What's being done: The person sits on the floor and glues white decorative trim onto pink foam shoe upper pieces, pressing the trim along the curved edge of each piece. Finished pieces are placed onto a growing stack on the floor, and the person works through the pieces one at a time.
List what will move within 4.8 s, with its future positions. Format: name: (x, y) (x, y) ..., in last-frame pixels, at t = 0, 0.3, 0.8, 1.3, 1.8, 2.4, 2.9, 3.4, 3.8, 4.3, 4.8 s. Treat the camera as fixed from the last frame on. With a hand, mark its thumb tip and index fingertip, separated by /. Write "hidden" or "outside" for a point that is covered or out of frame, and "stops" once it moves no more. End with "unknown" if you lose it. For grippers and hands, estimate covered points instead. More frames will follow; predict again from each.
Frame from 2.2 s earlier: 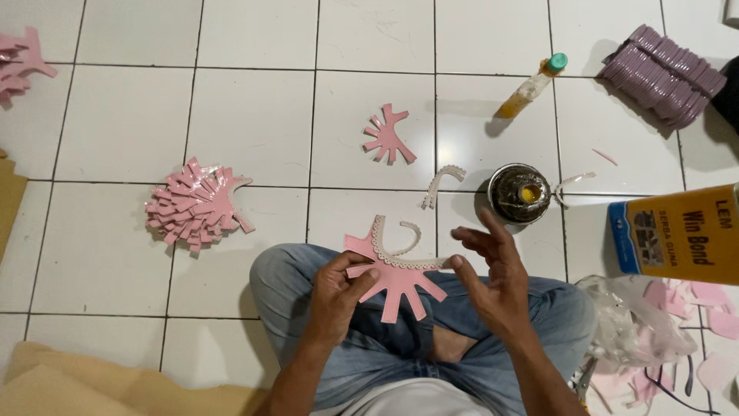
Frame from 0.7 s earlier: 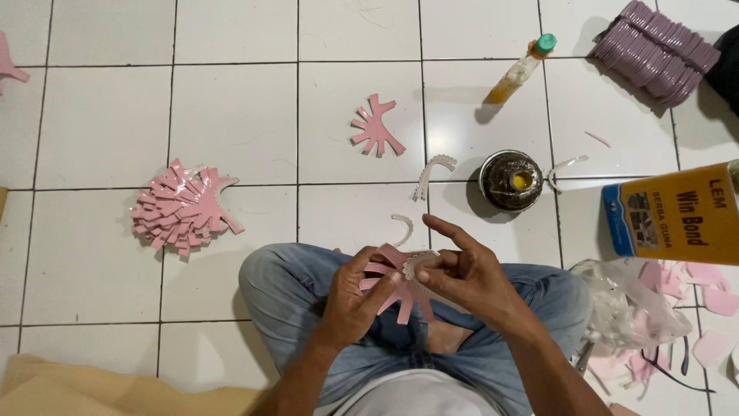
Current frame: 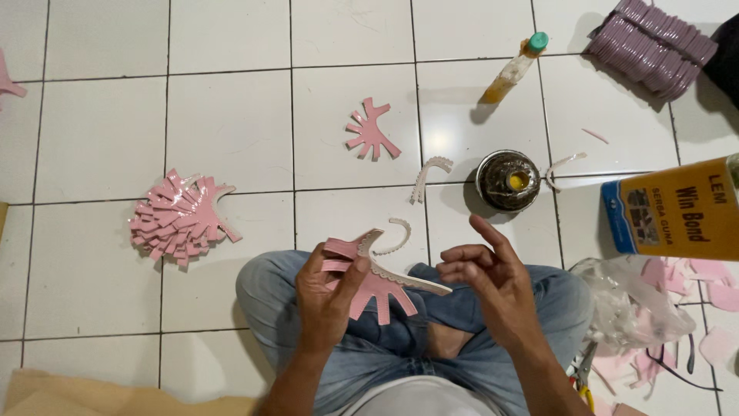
pink foam shoe upper with white trim: (372, 283) (369, 280) (384, 303) (390, 287) (215, 221) (203, 207) stops
plain pink foam shoe upper: (371, 131) (371, 131) (371, 131) (371, 131) (371, 131) (371, 131) (371, 131) (371, 131) (369, 131) (364, 224) (380, 269)
left hand: (363, 262)/(362, 248) (354, 260)/(352, 242) (365, 261)/(368, 253) (357, 263)/(362, 254) (227, 191)/(216, 197) (344, 224)/(347, 216) (363, 207)/(369, 204) (364, 203)/(368, 206) (361, 204)/(361, 203) (352, 204)/(330, 180) (369, 254)/(372, 238)
right hand: (458, 269)/(471, 218) (441, 293)/(474, 227) (454, 289)/(469, 224) (450, 245)/(457, 198) (484, 225)/(495, 189) (431, 246)/(440, 217) (407, 187)/(425, 159) (393, 149)/(412, 117) (380, 154)/(408, 112) (401, 234)/(411, 191) (499, 195)/(511, 173)

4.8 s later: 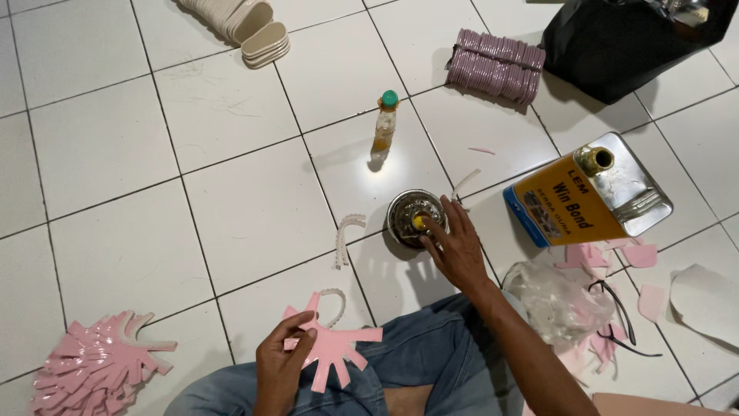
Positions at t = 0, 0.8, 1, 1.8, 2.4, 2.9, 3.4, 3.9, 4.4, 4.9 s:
plain pink foam shoe upper: (329, 344) (329, 352) (333, 350) (354, 367) (362, 387) (365, 392) (358, 386) (356, 392) (362, 391) (362, 397)
left hand: (315, 332)/(314, 313) (315, 338)/(315, 318) (318, 336)/(317, 313) (343, 348)/(339, 318) (355, 365)/(349, 332) (356, 372)/(350, 336) (345, 363)/(335, 330) (348, 368)/(339, 333) stops
right hand: (417, 234)/(420, 211) (407, 237)/(417, 219) (416, 240)/(424, 223) (382, 331)/(362, 314) (387, 334)/(366, 323) (390, 336)/(368, 326) (402, 331)/(387, 309) (385, 363)/(358, 342) (411, 336)/(404, 300) (393, 342)/(364, 320)

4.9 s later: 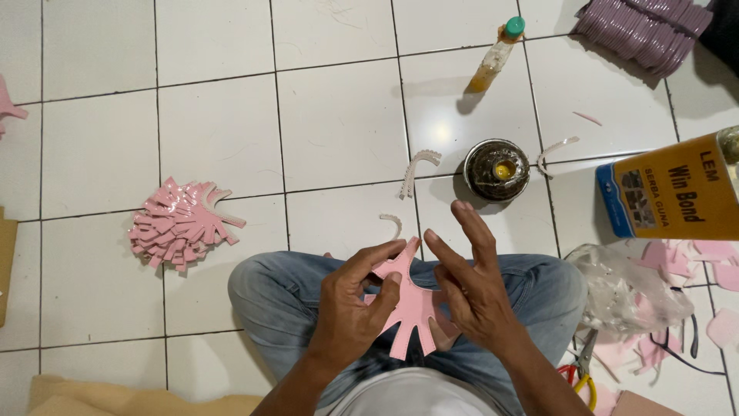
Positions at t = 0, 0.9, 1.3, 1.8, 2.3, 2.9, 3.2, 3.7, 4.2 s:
plain pink foam shoe upper: (409, 302) (412, 315) (414, 316) (412, 312) (408, 310) (403, 290) (406, 299) (408, 303) (404, 306)
left hand: (397, 276)/(400, 243) (403, 293)/(408, 258) (403, 291)/(408, 256) (400, 288)/(404, 253) (398, 290)/(403, 253) (393, 277)/(390, 234) (397, 285)/(391, 240) stops
right hand: (444, 270)/(427, 237) (451, 276)/(431, 258) (452, 283)/(431, 269) (456, 286)/(433, 262) (445, 300)/(423, 279) (436, 284)/(442, 238) (447, 278)/(423, 249) (448, 297)/(413, 270) (446, 307)/(422, 281)

